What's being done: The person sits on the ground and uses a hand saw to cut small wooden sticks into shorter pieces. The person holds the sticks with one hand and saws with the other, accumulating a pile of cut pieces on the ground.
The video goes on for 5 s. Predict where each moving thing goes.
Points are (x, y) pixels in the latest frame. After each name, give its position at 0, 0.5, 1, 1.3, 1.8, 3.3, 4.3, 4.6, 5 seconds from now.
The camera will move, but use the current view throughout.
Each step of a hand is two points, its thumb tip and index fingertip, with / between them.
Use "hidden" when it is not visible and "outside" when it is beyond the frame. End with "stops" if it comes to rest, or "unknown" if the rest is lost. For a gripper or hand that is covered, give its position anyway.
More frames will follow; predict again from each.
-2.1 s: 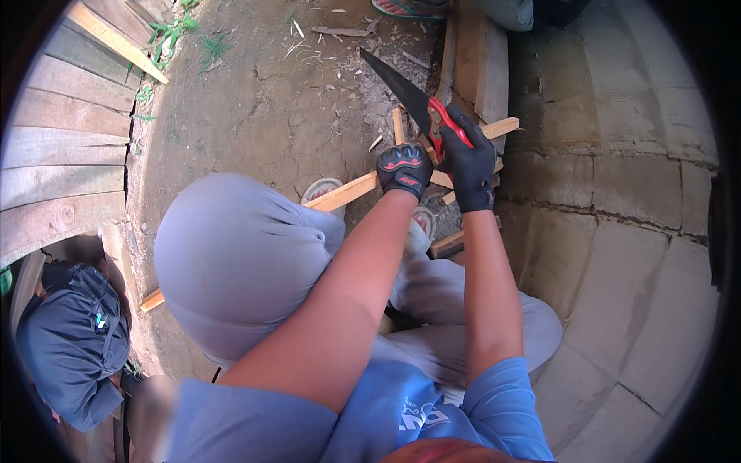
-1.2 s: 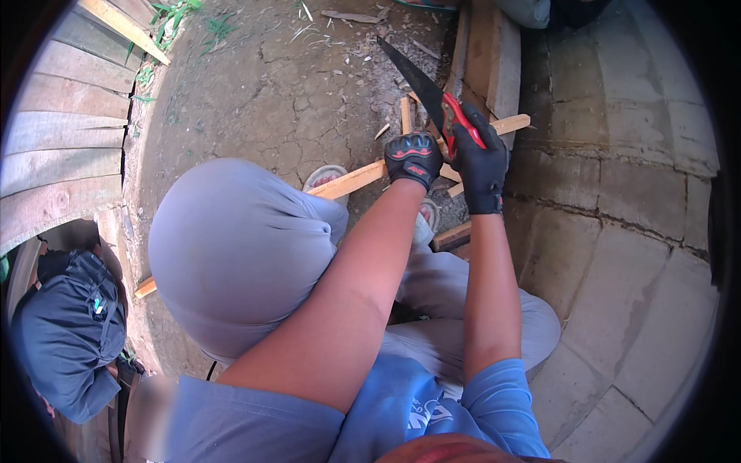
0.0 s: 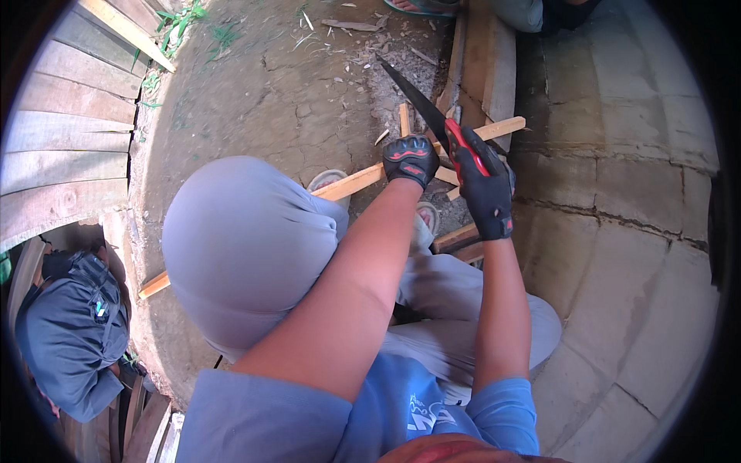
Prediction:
hand saw with red handle: (435, 119) (502, 264) (506, 264) (508, 262) (509, 261) (499, 232) (442, 129) (488, 213) (507, 245)
right hand: (463, 152)/(466, 133) (529, 332)/(539, 308) (524, 336)/(541, 308) (525, 349)/(553, 308) (533, 332)/(549, 303) (515, 293)/(523, 269) (464, 172)/(468, 151) (507, 265)/(514, 240) (523, 304)/(534, 275)

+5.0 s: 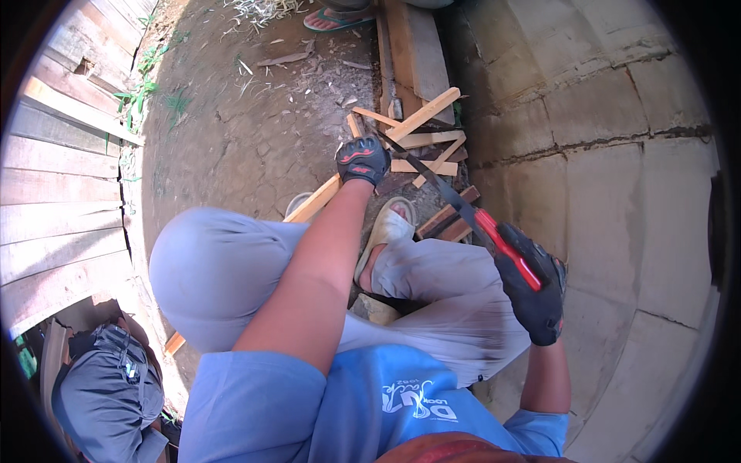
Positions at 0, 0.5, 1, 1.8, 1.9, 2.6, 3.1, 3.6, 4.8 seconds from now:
hand saw with red handle: (463, 208) (362, 110) (441, 186) (470, 197) (469, 195) (376, 127) (382, 131) (389, 135) (373, 122)
long wooden stick: (318, 199) (319, 203) (318, 200) (318, 199) (318, 199) (317, 202) (316, 201) (296, 209) (295, 214)
right hand: (498, 259)/(501, 227) (378, 135)/(381, 117) (479, 228)/(480, 200) (520, 240)/(520, 213) (516, 238)/(514, 210) (405, 140)/(404, 122) (420, 156)/(419, 140) (429, 170)/(427, 148) (409, 142)/(407, 125)

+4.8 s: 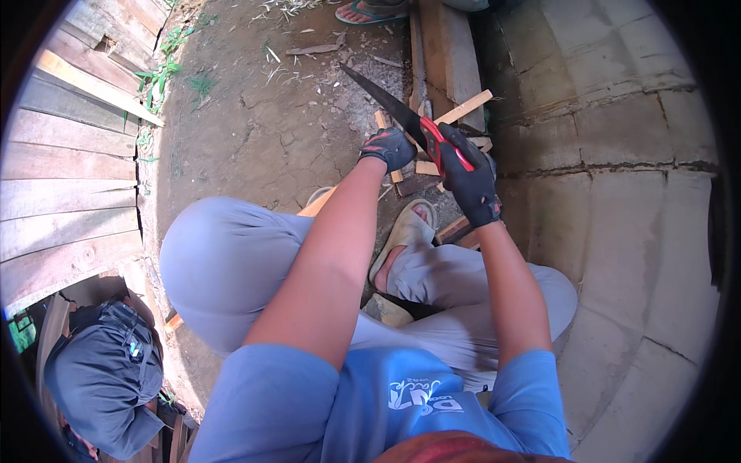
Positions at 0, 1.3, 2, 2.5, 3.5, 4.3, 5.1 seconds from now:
hand saw with red handle: (409, 120) (399, 115) (499, 202) (407, 128) (423, 140) (457, 180) (423, 136)
long wooden stick: (317, 205) (333, 196) (343, 193) (342, 195) (344, 193) (306, 200) (322, 197)
right hand: (443, 145)/(442, 128) (427, 140)/(426, 121) (545, 246)/(544, 219) (434, 158)/(435, 138) (451, 177)/(450, 155) (485, 232)/(487, 202) (446, 167)/(441, 144)

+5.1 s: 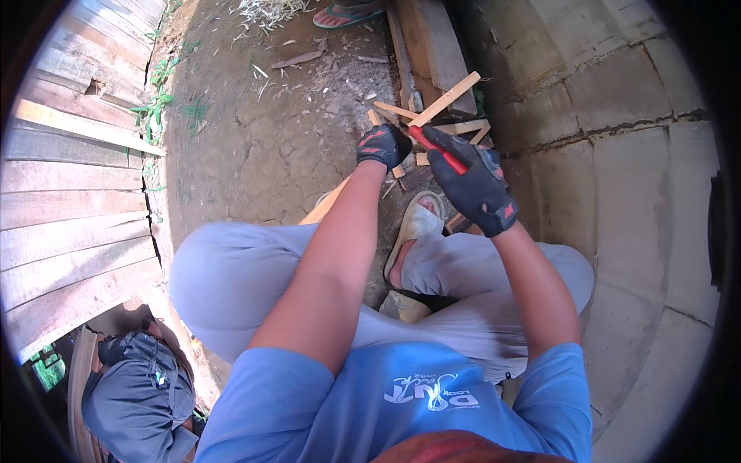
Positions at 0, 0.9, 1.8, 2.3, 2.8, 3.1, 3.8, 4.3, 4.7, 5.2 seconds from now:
hand saw with red handle: (410, 131) (411, 130) (492, 176) (496, 181) (494, 210) (502, 226) (488, 219) (437, 144) (420, 141) (426, 133)
long wooden stick: (326, 205) (329, 204) (339, 199) (337, 199) (328, 201) (411, 128) (416, 126) (417, 124) (409, 121) (358, 181)
right hand: (437, 158)/(429, 135) (437, 156)/(434, 135) (549, 229)/(546, 194) (544, 230)/(546, 197) (526, 284)/(538, 241) (522, 280)/(530, 247) (511, 262)/(516, 232) (453, 178)/(449, 154) (434, 175)/(434, 146) (434, 146)/(426, 125)

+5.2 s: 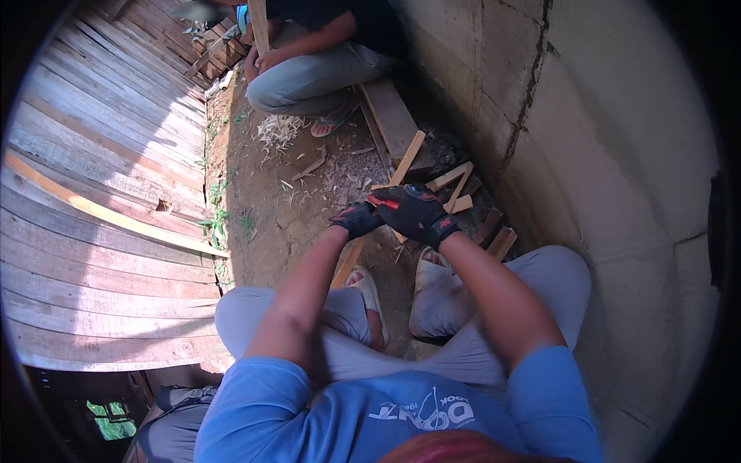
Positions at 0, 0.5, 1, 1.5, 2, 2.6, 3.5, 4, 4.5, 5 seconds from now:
hand saw with red handle: (374, 200) (372, 201) (371, 203) (373, 202) (370, 203) (374, 199) (375, 202) (373, 203) (374, 206) (401, 218)
long wooden stick: (353, 252) (340, 265) (366, 224) (394, 183) (396, 179) (406, 171) (396, 177) (395, 182) (397, 182) (391, 188)
left hand: (385, 219)/(379, 207) (306, 216)/(283, 204) (372, 261)/(363, 244) (392, 224)/(387, 218) (400, 216)/(398, 219) (397, 205)/(389, 203) (391, 200)/(384, 203) (392, 204)/(386, 204) (394, 206)/(386, 204) (386, 205)/(383, 203)
right hand: (380, 208)/(375, 194) (384, 215)/(378, 197) (384, 221)/(385, 200) (392, 215)/(388, 196) (392, 212)/(386, 196) (385, 208)/(382, 195) (386, 212)/(387, 200) (388, 220)/(386, 200) (385, 228)/(383, 201) (439, 236)/(430, 215)

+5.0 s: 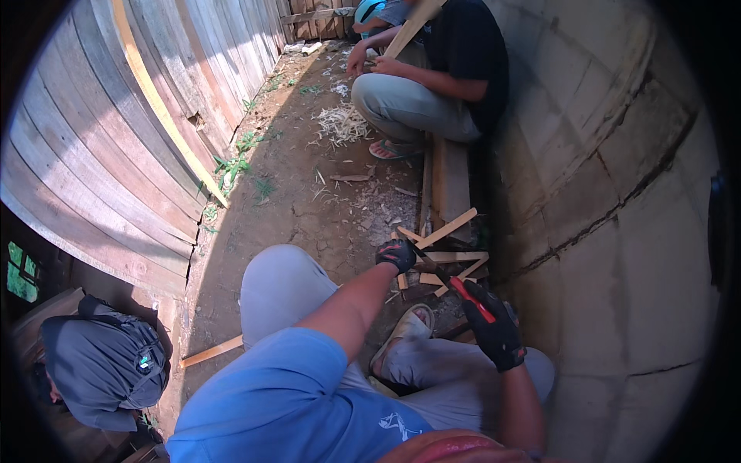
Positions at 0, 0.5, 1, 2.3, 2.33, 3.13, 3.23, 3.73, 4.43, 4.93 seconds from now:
hand saw with red handle: (446, 278) (454, 285) (453, 283) (452, 289) (452, 289) (448, 292) (447, 291) (453, 288) (460, 306) (447, 293)
long wooden stick: (426, 242) (360, 282) (362, 284) (352, 289) (352, 289) (353, 288) (353, 287) (347, 291) (340, 298) (332, 298)
left hand: (410, 253)/(406, 249) (412, 256)/(409, 255) (412, 254)/(410, 253) (414, 257)/(406, 257) (414, 257)/(406, 257) (411, 258)/(404, 255) (412, 259)/(405, 257) (414, 256)/(405, 256) (412, 263)/(408, 265) (405, 263)/(407, 263)
right hand: (468, 307)/(469, 288) (479, 322)/(482, 298) (480, 314)/(482, 294) (480, 325)/(483, 305) (479, 324)/(483, 304) (472, 325)/(474, 304) (470, 325)/(472, 304) (477, 323)/(480, 303) (484, 350)/(489, 333) (473, 331)/(476, 311)

